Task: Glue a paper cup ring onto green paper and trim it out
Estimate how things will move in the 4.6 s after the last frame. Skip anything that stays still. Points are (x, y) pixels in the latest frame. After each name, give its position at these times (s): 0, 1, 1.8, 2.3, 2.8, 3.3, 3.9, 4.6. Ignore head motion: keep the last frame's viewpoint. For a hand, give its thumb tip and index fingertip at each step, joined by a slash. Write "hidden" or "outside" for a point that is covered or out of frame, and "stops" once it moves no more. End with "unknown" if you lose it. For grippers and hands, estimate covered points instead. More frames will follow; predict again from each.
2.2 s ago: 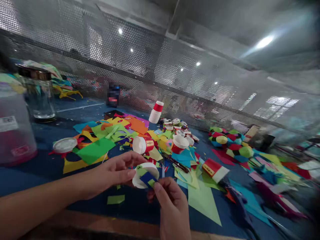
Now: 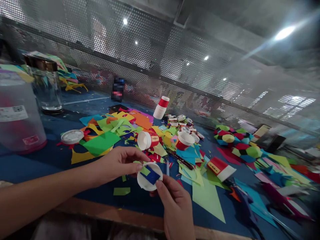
left hand: (147, 167)/(148, 163) (146, 182)/(151, 166) (145, 183)/(150, 166) (146, 185)/(151, 169) (144, 186)/(151, 166) (143, 182)/(149, 164) (143, 183)/(150, 165) (145, 184)/(150, 167)
right hand: (157, 178)/(151, 176) (155, 178)/(155, 190) (157, 179)/(158, 192) (154, 179)/(159, 191) (157, 180)/(160, 194) (160, 181)/(158, 189) (158, 179)/(157, 191) (159, 180)/(159, 192)

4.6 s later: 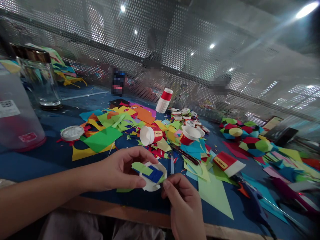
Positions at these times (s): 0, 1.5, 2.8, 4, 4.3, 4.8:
white paper cup bottom: (152, 177) (137, 149) stops
green and blue paper strip: (150, 172) (154, 183) (154, 213) (152, 219) (152, 217) (153, 210)
left hand: (149, 184)/(154, 165) (143, 172)/(161, 160) (150, 203)/(148, 213) (132, 229)/(140, 238) (128, 219)/(146, 239) (138, 221)/(149, 221)
right hand: (164, 177)/(164, 189) (168, 185)/(166, 194) (161, 210)/(159, 220) (158, 213)/(154, 221) (158, 215)/(154, 220) (159, 204)/(156, 217)

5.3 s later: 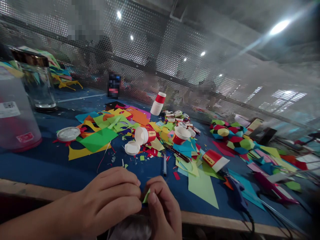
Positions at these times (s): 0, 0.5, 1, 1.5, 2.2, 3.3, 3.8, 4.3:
green and blue paper strip: (143, 193) (140, 190) (131, 180) (127, 180) (117, 169) (109, 161) (118, 167) (126, 173)
red and white cut paper cup: (181, 135) (179, 136) (182, 129) (169, 132) stops
small green paper scrap: (146, 196) (159, 182) stops
left hand: (129, 206)/(138, 210) (127, 186)/(136, 189) (121, 177)/(127, 179) (117, 173)/(123, 176) (107, 166)/(111, 166) (100, 161)/(102, 158) (108, 165)/(113, 160) (117, 170)/(122, 166)
right hand: (153, 192)/(146, 206) (182, 138)/(183, 130) (186, 131)/(184, 132) (144, 176)/(142, 149) unknown

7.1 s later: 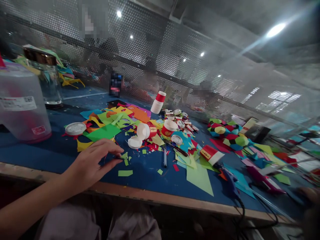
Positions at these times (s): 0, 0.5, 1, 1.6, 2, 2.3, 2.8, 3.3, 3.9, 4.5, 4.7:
green and blue paper strip: (123, 156) (124, 155) (124, 165) (139, 159) (146, 149) (148, 141) (147, 148) (142, 148) (148, 150) (148, 149) (146, 144)
black thread snips: (180, 151) (180, 151) (180, 151) (176, 145) (177, 144) (187, 141) (163, 153) (167, 148) (165, 146) (173, 142) (166, 155)
left hand: (118, 157)/(120, 152) (119, 157)/(121, 154) (117, 158)/(122, 163) (137, 162)/(132, 162) (142, 151)/(144, 145) (149, 144)/(145, 140) (143, 144)/(147, 145) (143, 146)/(138, 144) (145, 150)/(140, 149) (146, 153)/(138, 153) (144, 147)/(137, 150)

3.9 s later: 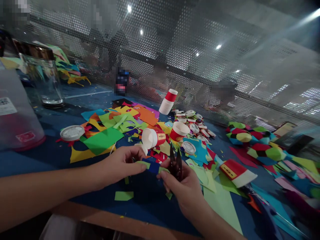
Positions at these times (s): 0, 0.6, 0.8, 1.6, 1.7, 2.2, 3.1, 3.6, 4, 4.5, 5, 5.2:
green and blue paper strip: (154, 168) (154, 167) (152, 159) (149, 158) (149, 155) (143, 153) (150, 180) (150, 178) (152, 181) (153, 184) (152, 185) (153, 189)
black thread snips: (176, 164) (189, 162) (178, 181) (169, 171) (168, 172) (169, 166) (161, 180) (162, 180) (161, 183) stops
left hand: (150, 169)/(143, 165) (150, 173)/(140, 171) (148, 165)/(139, 166) (147, 165)/(144, 163) (148, 161)/(143, 160) (148, 158)/(143, 153) (149, 175)/(149, 174) (149, 174)/(151, 176) (148, 175)/(150, 178) (147, 177)/(149, 179) stops
right hand: (157, 170)/(160, 167) (179, 167)/(173, 157) (178, 189)/(171, 180) (165, 178)/(164, 171) (168, 176)/(164, 175) (166, 168)/(164, 174) (156, 185)/(156, 181) (157, 189)/(158, 183) (155, 190)/(157, 190) (155, 189)/(159, 193) stops

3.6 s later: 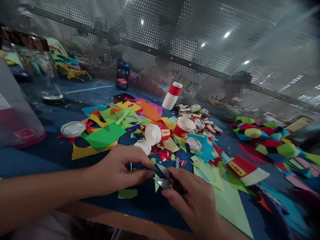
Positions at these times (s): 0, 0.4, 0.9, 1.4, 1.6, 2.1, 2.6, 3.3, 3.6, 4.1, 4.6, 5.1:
green and blue paper strip: (155, 177) (157, 180) (158, 183) (157, 185) (158, 188) (157, 192) (159, 185) (155, 180) (155, 183) (155, 183) (157, 187) (160, 174)
black thread snips: (169, 180) (167, 183) (167, 184) (166, 183) (166, 185) (165, 186) (169, 184) (168, 181) (166, 181) (166, 181) (165, 182) hidden
left hand: (153, 173)/(155, 175) (153, 174)/(155, 177) (152, 176)/(154, 178) (152, 176)/(153, 181) (151, 175)/(153, 180) (149, 177)/(153, 182) (153, 179)/(155, 180) (151, 172)/(155, 173) (150, 173)/(154, 176) (152, 175)/(155, 176) (153, 176)/(151, 183) (154, 174)/(148, 182)
right hand: (163, 189)/(163, 182) (160, 191)/(162, 189) (160, 190)/(164, 193) (162, 191)/(164, 191) (162, 193)/(164, 193) (160, 196)/(161, 192) (162, 193)/(163, 189) (162, 192)/(163, 188) (161, 191)/(162, 188) (161, 188)/(162, 190) (161, 191)/(160, 189) (164, 179)/(166, 200)

